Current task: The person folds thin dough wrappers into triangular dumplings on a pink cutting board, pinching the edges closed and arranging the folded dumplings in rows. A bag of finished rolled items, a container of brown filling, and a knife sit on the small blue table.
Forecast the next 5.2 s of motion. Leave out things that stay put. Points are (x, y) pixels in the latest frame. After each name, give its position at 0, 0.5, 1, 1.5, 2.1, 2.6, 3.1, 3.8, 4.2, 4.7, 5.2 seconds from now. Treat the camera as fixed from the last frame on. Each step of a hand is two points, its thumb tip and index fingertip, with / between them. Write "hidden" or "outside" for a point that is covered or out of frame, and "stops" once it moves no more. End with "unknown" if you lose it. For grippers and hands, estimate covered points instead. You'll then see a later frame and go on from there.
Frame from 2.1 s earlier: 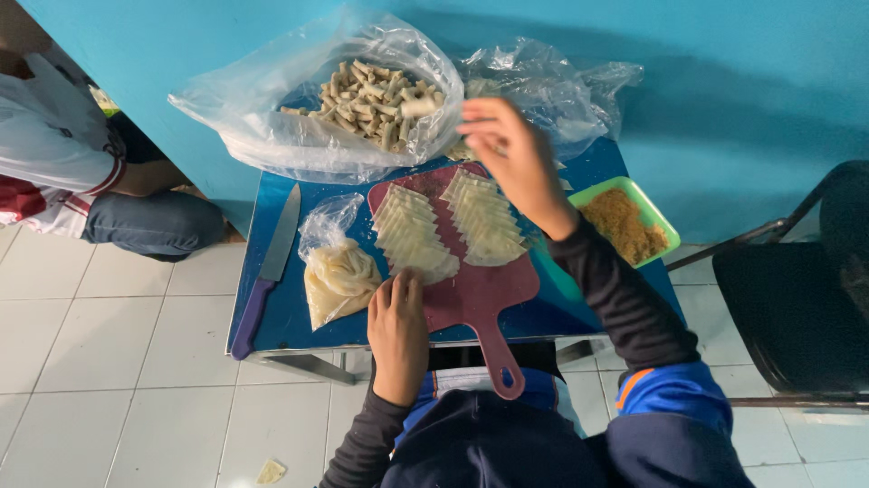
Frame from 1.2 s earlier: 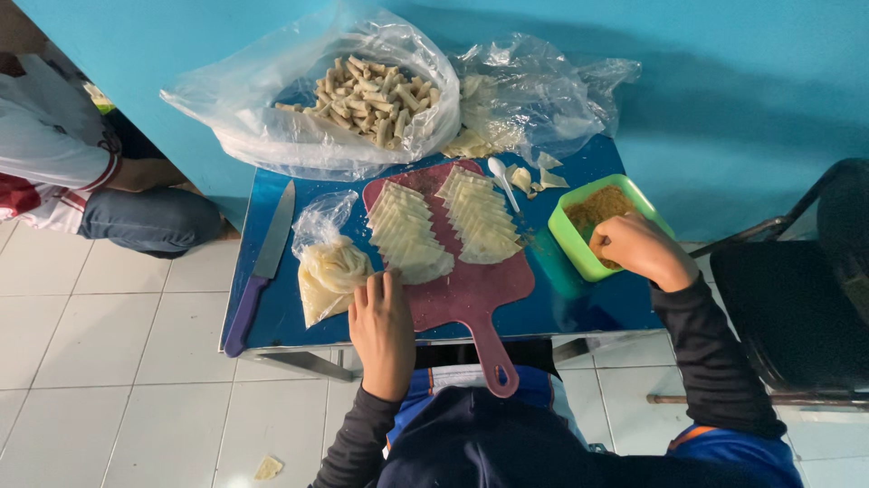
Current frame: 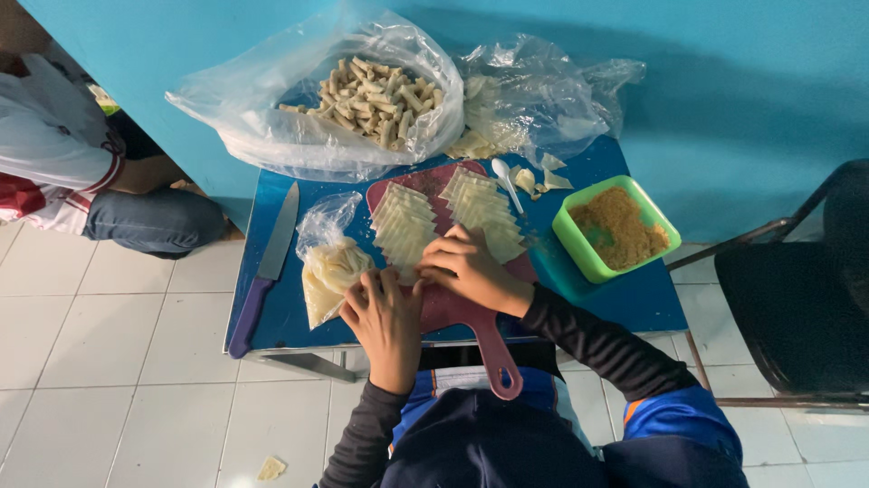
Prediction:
left hand: (419, 283)/(390, 273) (417, 281)/(389, 273) (414, 279)/(400, 274) (425, 278)/(422, 269) (419, 278)/(415, 263) (418, 280)/(415, 274) (416, 265)/(413, 262) (415, 268)/(414, 260) (411, 268)/(413, 253) (409, 260)/(408, 245) (405, 272)/(399, 236)
right hand: (424, 277)/(421, 270) (433, 272)/(426, 266) (449, 262)/(450, 256) (445, 262)/(451, 255) (439, 276)/(429, 267) (444, 292)/(429, 274) (429, 263)/(425, 253) (436, 265)/(430, 255) (434, 258)/(423, 243) stops

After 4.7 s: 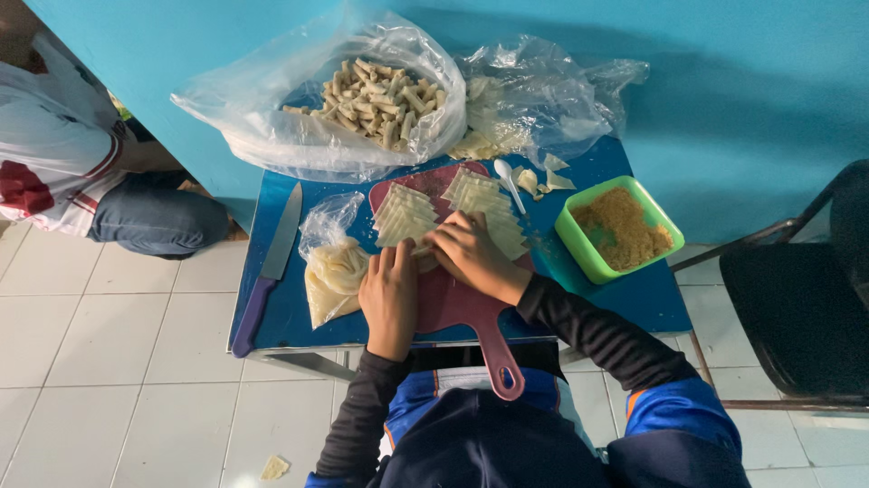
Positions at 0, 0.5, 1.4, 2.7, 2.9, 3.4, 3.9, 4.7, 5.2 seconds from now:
left hand: (411, 260)/(411, 245) (407, 272)/(402, 237) (418, 293)/(419, 269) (412, 286)/(399, 263) (402, 283)/(392, 260) (406, 280)/(397, 261) (411, 277)/(395, 259) (414, 284)/(407, 252) (413, 283)/(408, 252)
right hand: (435, 254)/(427, 240) (435, 256)/(423, 242) (454, 176)/(445, 158) (602, 235)/(600, 236) (598, 214)/(605, 219) (417, 256)/(416, 252) (423, 262)/(418, 255) (437, 253)/(429, 247) (428, 254)/(428, 247)

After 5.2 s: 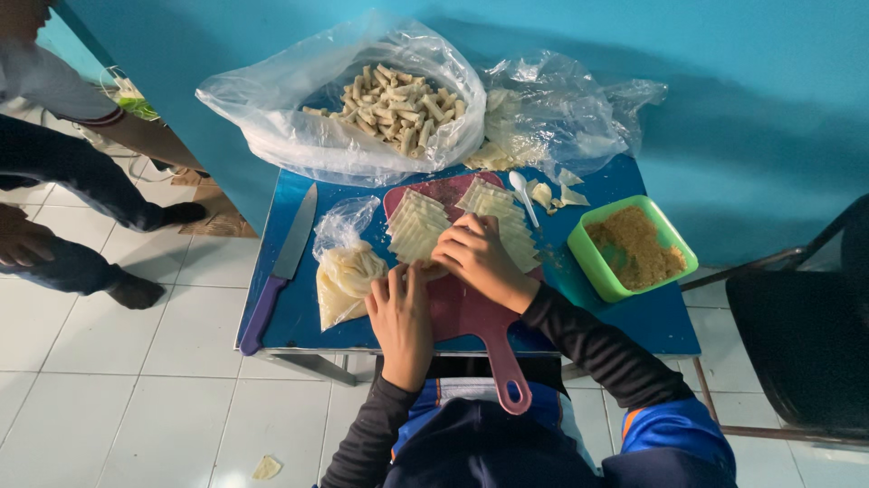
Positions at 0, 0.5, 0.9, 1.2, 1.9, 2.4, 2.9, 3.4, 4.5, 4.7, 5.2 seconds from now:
left hand: (420, 289)/(416, 258) (419, 291)/(416, 258) (418, 287)/(412, 256) (416, 291)/(409, 256) (415, 287)/(407, 255) (413, 286)/(405, 253) (415, 283)/(406, 252) (414, 283)/(405, 254) (445, 406)/(443, 398) (445, 342)/(456, 318) (399, 283)/(396, 270)
right hand: (436, 260)/(437, 254) (436, 259)/(438, 253) (485, 251)/(475, 242) (605, 262)/(611, 252) (606, 273)/(606, 271) (618, 250)/(619, 250) (517, 245)/(521, 245) (499, 268)/(498, 262) (506, 259)/(502, 253) stops

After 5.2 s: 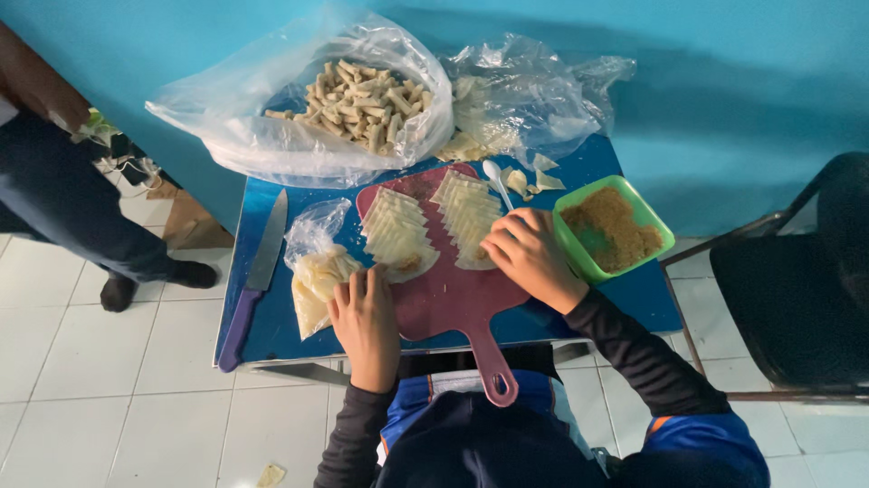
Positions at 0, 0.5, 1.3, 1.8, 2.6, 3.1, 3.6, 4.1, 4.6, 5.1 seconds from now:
left hand: (383, 283)/(379, 271) (394, 275)/(380, 277) (413, 270)/(405, 256) (411, 269)/(405, 257) (409, 277)/(401, 266) (404, 270)/(402, 264) (403, 260)/(399, 257) (401, 274)/(404, 262) (401, 269)/(403, 255) (399, 266)/(401, 254)
right hand: (486, 248)/(489, 244) (438, 254)/(442, 246) (433, 256)/(434, 247) (423, 258)/(422, 244) (432, 273)/(421, 264) (428, 278)/(423, 262) (418, 258)/(415, 252) (427, 266)/(423, 254) (419, 254)/(414, 246) (419, 255)/(417, 244)

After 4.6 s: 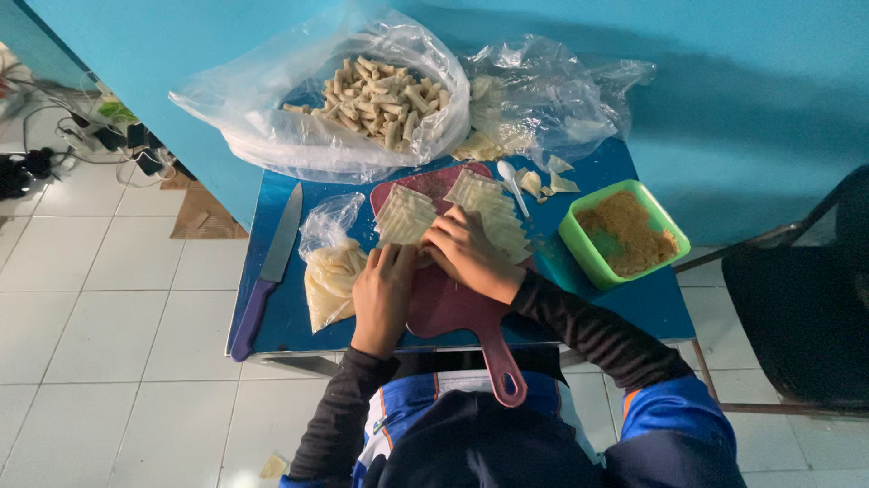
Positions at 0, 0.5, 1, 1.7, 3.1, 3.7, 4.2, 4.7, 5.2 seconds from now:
left hand: (411, 267)/(413, 253) (409, 263)/(411, 252) (413, 260)/(410, 248) (406, 261)/(403, 252) (405, 258)/(406, 244) (402, 261)/(405, 240) (402, 259)/(390, 233) (400, 259)/(384, 233) (457, 265)/(449, 256)
right hand: (429, 252)/(424, 244) (429, 253)/(428, 242) (431, 253)/(425, 240) (423, 262)/(420, 247) (428, 252)/(421, 242) (427, 249)/(421, 238) (419, 250)/(413, 235) (439, 163)/(433, 144) (510, 250)/(516, 245)

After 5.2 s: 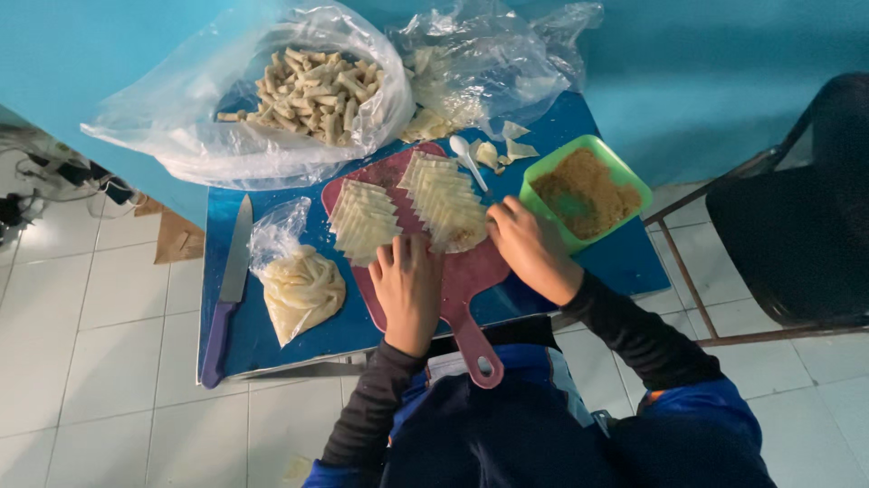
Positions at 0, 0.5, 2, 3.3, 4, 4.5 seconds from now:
left hand: (433, 251)/(423, 244) (436, 243)/(429, 237) (436, 242)/(437, 234) (438, 238)/(439, 229) (436, 233)/(434, 223) (442, 233)/(437, 222)
right hand: (484, 226)/(489, 220) (476, 233)/(484, 224) (460, 254)/(459, 234) (453, 235)/(455, 223) (456, 235)/(453, 223) (454, 234)/(454, 216)

